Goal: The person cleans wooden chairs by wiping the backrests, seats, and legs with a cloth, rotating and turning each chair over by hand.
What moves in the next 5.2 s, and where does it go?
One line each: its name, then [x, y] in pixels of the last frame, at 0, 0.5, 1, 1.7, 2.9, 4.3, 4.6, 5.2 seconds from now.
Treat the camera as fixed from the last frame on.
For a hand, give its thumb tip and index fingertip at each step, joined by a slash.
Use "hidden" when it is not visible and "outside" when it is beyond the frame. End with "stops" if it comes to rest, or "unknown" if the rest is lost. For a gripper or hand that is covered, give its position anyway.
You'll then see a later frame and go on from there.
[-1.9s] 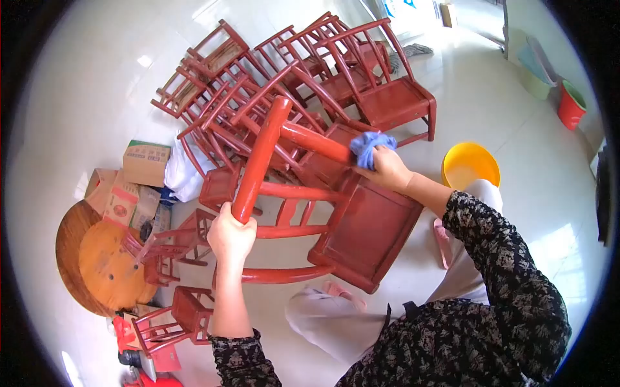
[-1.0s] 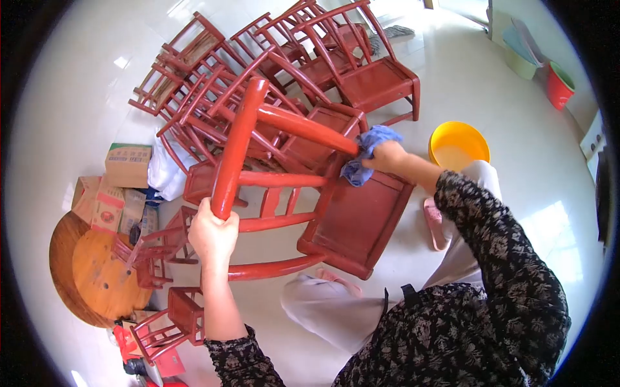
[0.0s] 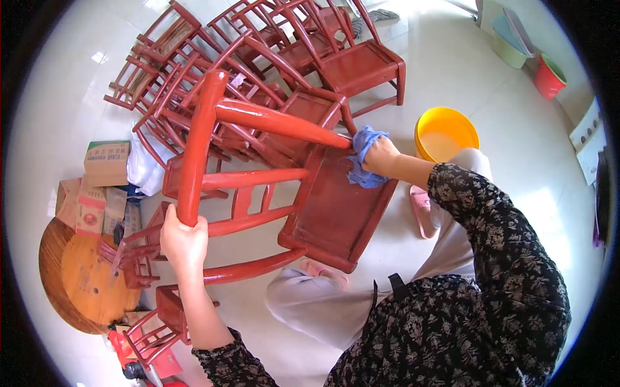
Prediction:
red wooden chair: [304, 191] [301, 195] [285, 199] [294, 202] [298, 192] stops
blue cloth: [366, 155] [328, 157] [299, 180] [261, 204] [261, 203] [286, 215] [274, 201] [282, 170]
left hand: [196, 218]/[187, 212] [209, 215]/[197, 212] [181, 203]/[191, 208] [182, 184]/[198, 186] [187, 166]/[203, 171] [190, 172]/[202, 177] [192, 170]/[201, 173] [200, 155]/[206, 162]
right hand: [362, 162]/[361, 147] [329, 166]/[322, 155] [291, 188]/[286, 167] [252, 209]/[237, 198] [249, 224]/[248, 213] [279, 209]/[270, 207] [264, 210]/[260, 204] [263, 173]/[268, 172]

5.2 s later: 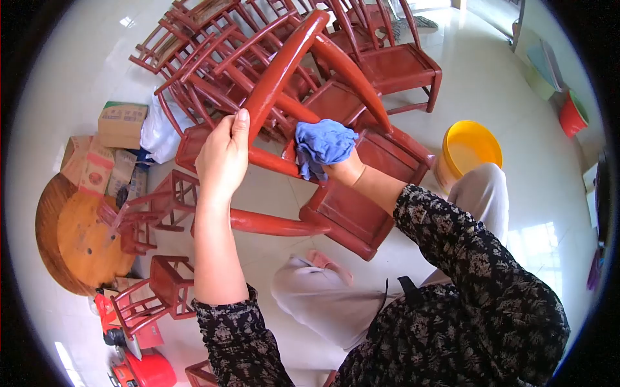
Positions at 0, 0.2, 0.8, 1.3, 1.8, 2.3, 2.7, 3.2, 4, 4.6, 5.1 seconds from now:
red wooden chair: [337, 166] [341, 163] [336, 166] [339, 160] [332, 161] [326, 167] [313, 176] [306, 182] [303, 187] [305, 184] [313, 178]
blue cloth: [323, 146] [331, 148] [345, 167] [333, 185] [347, 170] [323, 196] [333, 208] [342, 199] stops
left hand: [243, 111]/[243, 123] [242, 109]/[242, 121] [240, 114]/[238, 127] [230, 118]/[234, 128] [264, 107]/[247, 122] [276, 105]/[252, 118] [279, 108]/[251, 124] [268, 120]/[244, 133] [283, 115]/[258, 132] [282, 117]/[257, 135] [296, 104]/[270, 123]
right hand: [302, 145]/[307, 146] [316, 150]/[319, 150] [341, 176]/[338, 175] [327, 187]/[327, 182] [348, 184]/[339, 172] [331, 216]/[321, 205] [342, 226]/[334, 220] [341, 207]/[335, 198] [338, 210]/[326, 197] [333, 205]/[334, 204] [338, 203]/[332, 197]

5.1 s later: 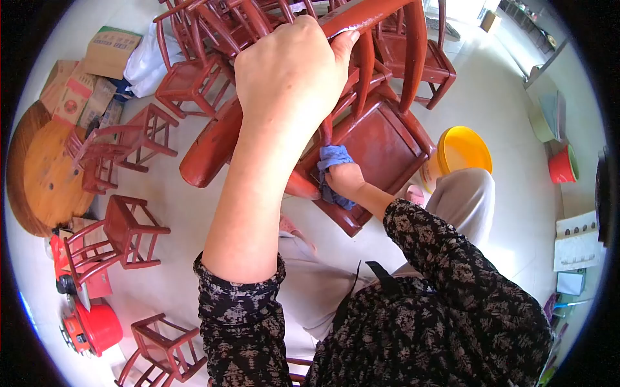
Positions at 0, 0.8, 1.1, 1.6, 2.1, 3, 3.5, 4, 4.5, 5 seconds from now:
red wooden chair: [343, 128] [392, 115] [404, 118] [418, 112] [404, 107] [377, 108] [375, 112] [373, 112] stops
blue cloth: [333, 166] [349, 157] [377, 158] [361, 174] [345, 169] [340, 171] [343, 158] [348, 159] [352, 169] [350, 178]
left hand: [355, 39]/[309, 50] [391, 26]/[356, 24] [385, 37]/[359, 24] [334, 51]/[300, 46] [298, 121]/[315, 95] [278, 149]/[331, 139] [279, 155]/[329, 147] [275, 154]/[327, 146] stops
right hand: [329, 170]/[323, 162] [341, 173]/[340, 164] [367, 170]/[366, 162] [361, 193]/[353, 183] [349, 192]/[332, 180] [344, 182]/[331, 169] [339, 173]/[335, 160] [339, 166]/[344, 163] [340, 156]/[347, 149] [334, 162]/[340, 159]

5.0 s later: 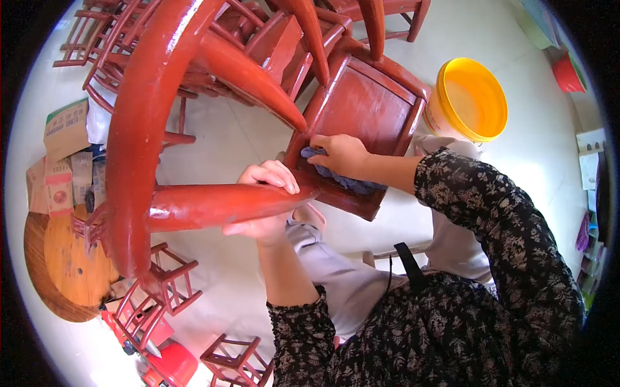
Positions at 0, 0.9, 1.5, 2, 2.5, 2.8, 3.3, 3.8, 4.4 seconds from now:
red wooden chair: [315, 106] [317, 105] [321, 103] [323, 102] [328, 100] stops
blue cloth: [337, 172] [342, 177] [344, 134] [339, 189] [356, 183] [323, 164] [356, 173] [352, 171] [371, 161]
left hand: [215, 240]/[276, 184] [219, 226]/[280, 184] [219, 222]/[282, 184] stops
right hand: [311, 162]/[318, 153] [314, 160]/[308, 156] [323, 162]/[319, 159] [315, 162]/[305, 159] [328, 163]/[319, 161] [313, 171]/[310, 168] [322, 165]/[316, 160] [321, 171]/[307, 164] [339, 130]/[328, 125]

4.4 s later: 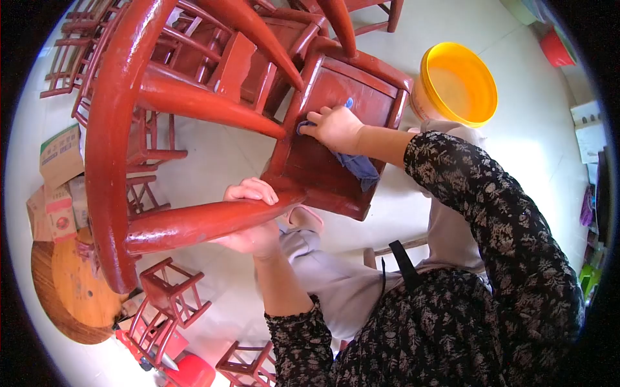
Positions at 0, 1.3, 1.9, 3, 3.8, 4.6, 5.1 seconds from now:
red wooden chair: [294, 110] [294, 101] [292, 100] [292, 100] [288, 103] [289, 101] [283, 101]
blue cloth: [355, 163] [367, 128] [310, 122] [368, 125] [365, 105] [368, 113] [366, 112]
right hand: [319, 135]/[308, 130] [332, 86]/[329, 79] [318, 79]/[317, 67] [335, 93]/[329, 87] [339, 68]/[326, 63] [342, 79]/[331, 71] [339, 72]/[333, 59]

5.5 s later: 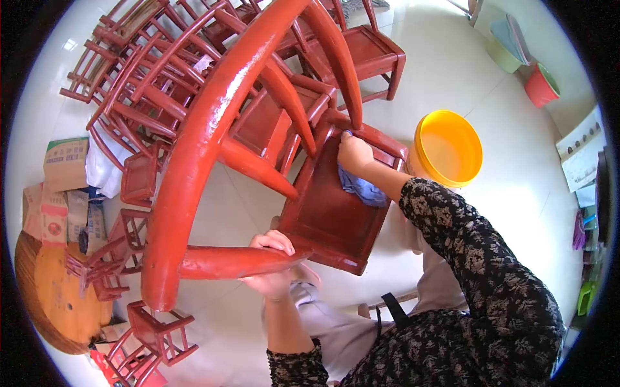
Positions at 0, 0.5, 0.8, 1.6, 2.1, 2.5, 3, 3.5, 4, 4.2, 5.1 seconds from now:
red wooden chair: [305, 174] [304, 176] [305, 175] [304, 177] [309, 177] [316, 171] [318, 175] [316, 176] [319, 174] stops
blue cloth: [360, 183] [365, 181] [358, 171] [355, 176] [380, 192] [375, 172] [376, 189] [361, 190] [364, 194] [362, 191] [377, 195]
left hand: [228, 277]/[279, 249] [229, 280]/[278, 251] [233, 279]/[285, 250] [244, 278]/[293, 250] [242, 286]/[288, 252] [236, 288]/[287, 254] stops
right hand: [345, 146]/[346, 140] [344, 146]/[345, 129] [335, 131]/[343, 109] [344, 140]/[349, 115] [379, 156]/[379, 143] [366, 138]/[366, 126] [386, 166]/[395, 149] [355, 152]/[350, 132] [356, 150]/[362, 140] [355, 146]/[362, 127] [384, 167]/[401, 153]

